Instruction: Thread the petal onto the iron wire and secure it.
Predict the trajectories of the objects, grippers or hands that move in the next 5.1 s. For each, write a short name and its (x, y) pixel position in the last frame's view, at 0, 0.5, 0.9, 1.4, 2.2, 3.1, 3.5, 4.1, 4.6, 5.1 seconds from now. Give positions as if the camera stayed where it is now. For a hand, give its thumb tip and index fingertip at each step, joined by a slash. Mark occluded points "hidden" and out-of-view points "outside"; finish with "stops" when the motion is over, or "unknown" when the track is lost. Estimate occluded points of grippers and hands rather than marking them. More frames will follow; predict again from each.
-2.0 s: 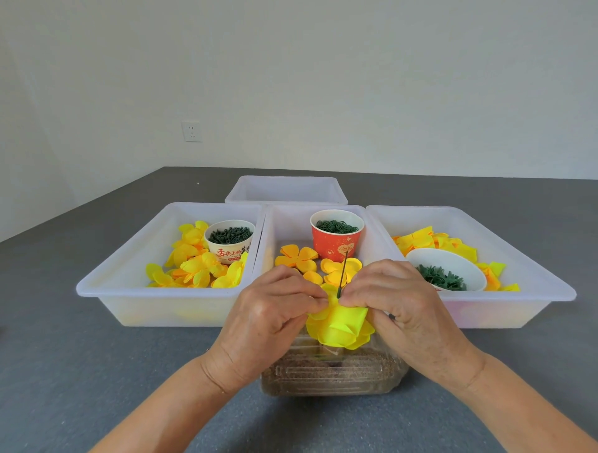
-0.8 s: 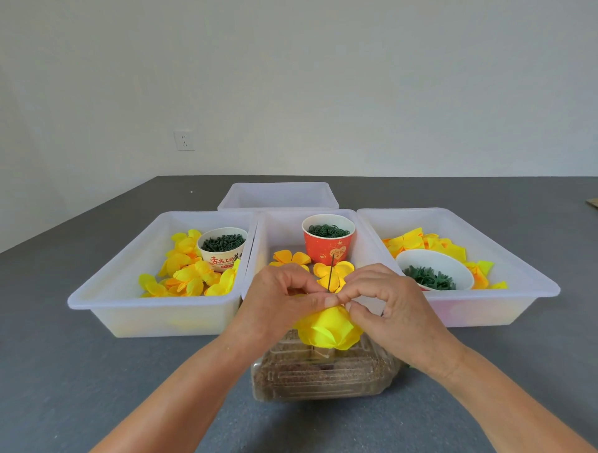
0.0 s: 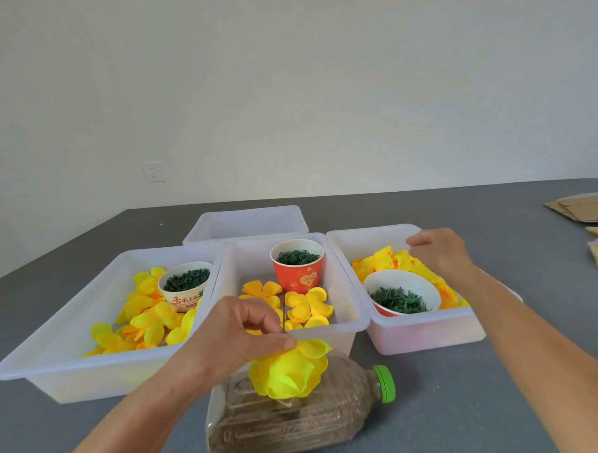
yellow fabric petal piece: hidden (402, 260) (408, 247) (391, 228) (277, 258) (280, 269) (285, 300) (287, 304) (291, 315) (286, 328)
left hand: (297, 343)/(280, 349) (298, 346)/(282, 347) (298, 346)/(281, 349) (304, 346)/(288, 346) (266, 259)/(272, 258) (273, 278)/(270, 272) (265, 301)/(279, 281) (255, 301)/(265, 287) (251, 301)/(264, 300) (255, 309)/(261, 307)
right hand: (415, 250)/(407, 242) (410, 275)/(406, 273) (406, 233)/(412, 239) (391, 227)/(390, 229) (284, 250)/(276, 260) (283, 281)/(278, 264) (290, 302)/(282, 289) (286, 298)/(284, 288) (288, 301)/(288, 295) (292, 310)/(285, 303)

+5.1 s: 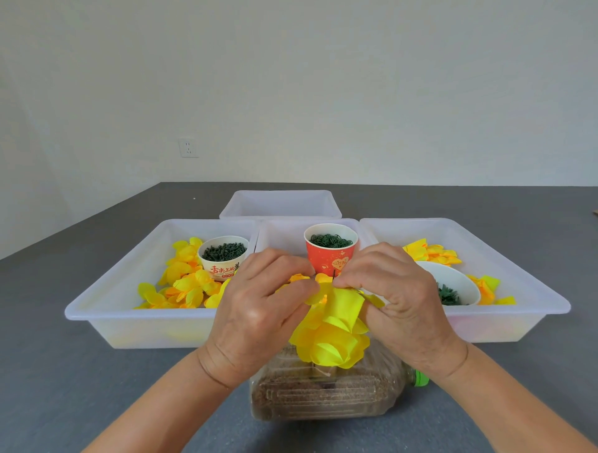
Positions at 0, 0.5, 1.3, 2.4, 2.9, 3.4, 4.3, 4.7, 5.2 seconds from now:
yellow fabric petal piece: (334, 303) (328, 306) (320, 312) (328, 326) (328, 331) (326, 324) (324, 333) (323, 329) (321, 323)
left hand: (304, 282)/(311, 280) (311, 279)/(314, 280) (333, 326)/(323, 286) (297, 332)/(323, 321) (295, 331)/(322, 320) (332, 299)/(322, 319) (333, 321)/(331, 327) (333, 321)/(332, 322) (338, 263)/(343, 255)
right hand: (339, 286)/(335, 279) (339, 290)/(336, 293) (334, 309)/(329, 304) (354, 317)/(332, 317) (361, 322)/(331, 323) (334, 323)/(337, 337) (334, 332)/(335, 336) (336, 330)/(337, 331) (392, 246)/(388, 251)

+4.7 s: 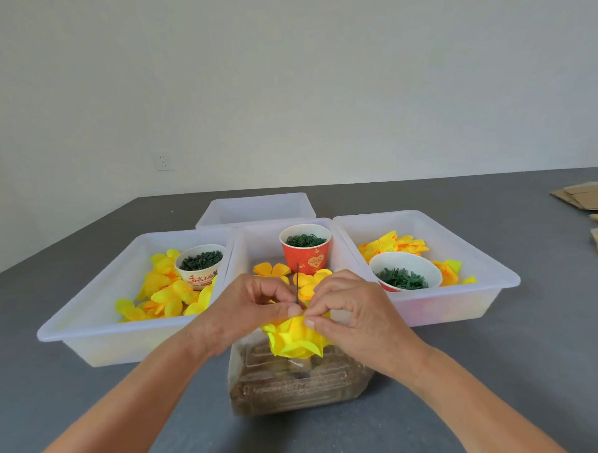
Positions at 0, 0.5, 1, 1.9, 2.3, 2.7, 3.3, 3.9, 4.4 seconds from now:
yellow fabric petal piece: hidden hidden hidden (375, 217) (364, 230) (371, 225) (364, 217) (368, 220) (380, 214)
orange-yellow fabric petal piece: hidden hidden hidden (383, 237) (369, 245) (371, 237) (363, 230) (341, 240) (346, 239)
left hand: (300, 313)/(300, 314) (303, 258)/(308, 251) (322, 249)/(331, 248) (326, 257)/(331, 256) (327, 260)/(332, 258) (328, 260)/(332, 259) (344, 225)/(340, 225) (333, 237)/(336, 232) (336, 236)/(341, 233)
right hand: (305, 321)/(305, 322) (355, 239)/(352, 244) (372, 249)/(389, 247) (390, 220)/(396, 234) (389, 236)/(378, 228) (391, 231)/(387, 223) (372, 219)/(372, 227) (370, 216)/(373, 233) (384, 209)/(392, 228)

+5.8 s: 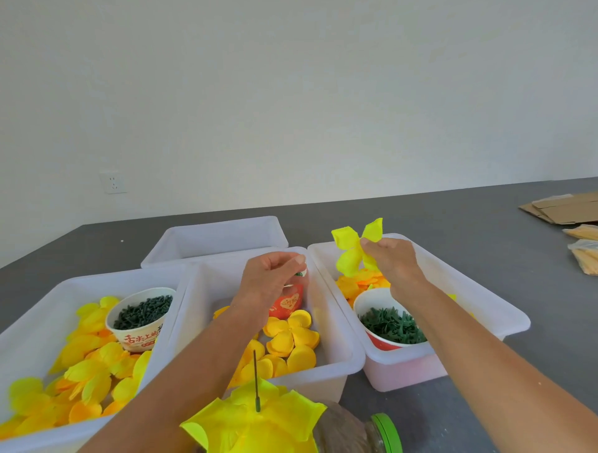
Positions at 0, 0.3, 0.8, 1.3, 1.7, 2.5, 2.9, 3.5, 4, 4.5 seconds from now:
yellow fabric petal piece: (356, 247) (309, 260) (271, 250) (255, 255) (254, 259) (275, 274) (265, 303) (276, 296) (258, 324) (245, 352)
left hand: (303, 257)/(304, 257) (309, 261)/(311, 258) (262, 246)/(276, 250) (236, 245)/(238, 250) (248, 256)/(255, 254) (254, 279)/(232, 263) (256, 296)/(248, 300) (254, 296)/(246, 304) (232, 324)/(224, 318) (210, 354)/(209, 341)
right hand: (361, 239)/(362, 256) (312, 249)/(307, 262) (287, 247)/(280, 252) (291, 253)/(283, 231) (273, 273)/(264, 248) (278, 270)/(269, 286) (279, 315)/(265, 305) (279, 286)/(279, 298) (264, 324)/(263, 324) (250, 357)/(243, 343)

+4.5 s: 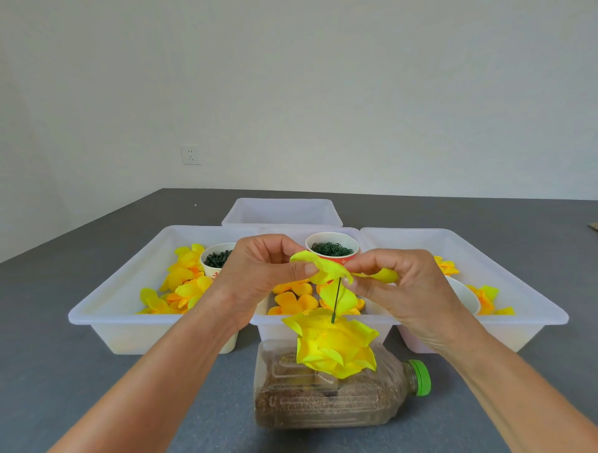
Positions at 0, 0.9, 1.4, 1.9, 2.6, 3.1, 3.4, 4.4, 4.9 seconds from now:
yellow fabric petal piece: (336, 276) (326, 311) (332, 320) (327, 324) (334, 317) (330, 323) (330, 329) stops
left hand: (314, 272)/(311, 266) (306, 263)/(300, 277) (350, 351)/(328, 300) (312, 342)/(330, 312) (305, 305)/(317, 297) (289, 315)/(317, 305) (286, 331)/(322, 314) (292, 320)/(323, 309) (305, 327)/(323, 335)
right hand: (338, 280)/(337, 269) (354, 295)/(339, 288) (354, 311)/(338, 305) (349, 319)/(335, 310) (339, 319)/(331, 314) (345, 324)/(335, 322) (351, 322)/(335, 319) (353, 344)/(338, 335) (349, 364)/(342, 349)

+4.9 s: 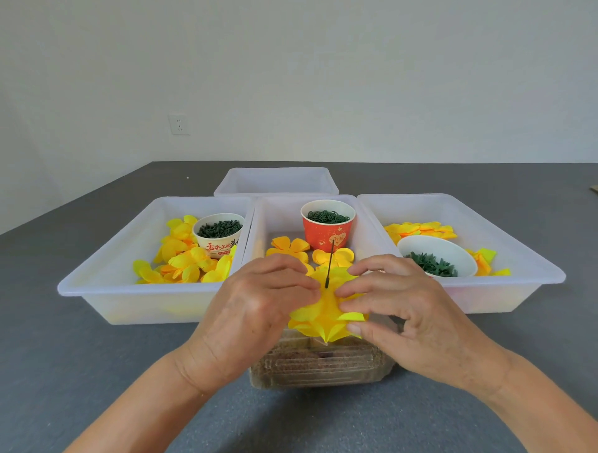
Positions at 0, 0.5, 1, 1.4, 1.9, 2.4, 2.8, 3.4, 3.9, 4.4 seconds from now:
yellow fabric petal piece: (326, 295) (321, 290) (319, 290) (318, 288) (319, 292) (320, 304) (318, 312) (324, 304) (330, 302) (331, 301)
left hand: (297, 290)/(317, 298) (293, 299)/(322, 278) (330, 272)/(323, 277) (323, 263)/(329, 274) (311, 273)/(323, 265) (326, 295)/(328, 284) (323, 300)/(322, 292) (332, 290)/(329, 288) stops
right hand: (343, 325)/(336, 311) (316, 290)/(323, 288) (314, 295)/(322, 295) (313, 293)/(318, 291) (315, 294)/(321, 296) (318, 288)/(326, 296) (320, 295)/(328, 302) (328, 295)/(325, 291) (398, 234)/(398, 233) (421, 265)/(420, 270)

